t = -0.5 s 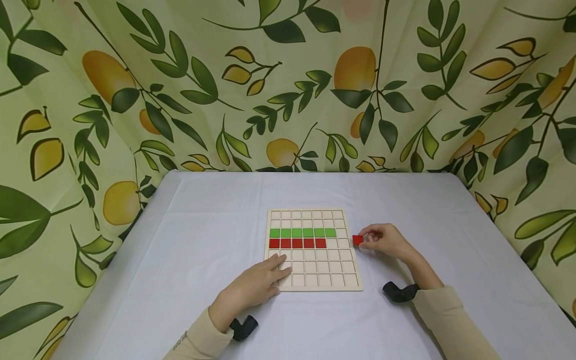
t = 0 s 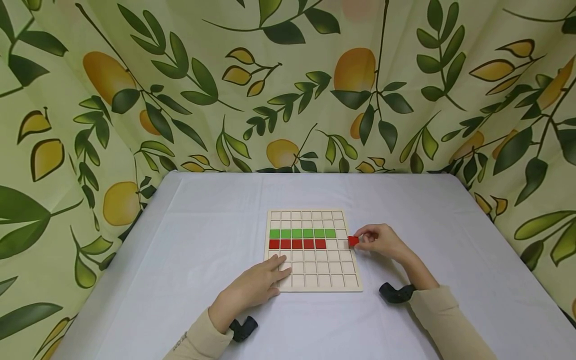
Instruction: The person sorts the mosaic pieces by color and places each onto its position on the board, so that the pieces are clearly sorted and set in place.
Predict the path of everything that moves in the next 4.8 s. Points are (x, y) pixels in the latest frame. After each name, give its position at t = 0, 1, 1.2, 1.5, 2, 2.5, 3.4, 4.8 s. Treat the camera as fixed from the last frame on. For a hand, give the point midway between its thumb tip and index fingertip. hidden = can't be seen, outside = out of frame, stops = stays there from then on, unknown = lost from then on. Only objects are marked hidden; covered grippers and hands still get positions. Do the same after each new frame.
red square mosaic tile: (353, 241) (346, 241) (345, 241) (343, 241) (339, 242) (335, 243) stops
right hand: (361, 245) (354, 246) (352, 245) (349, 245) (345, 246) (341, 247) stops

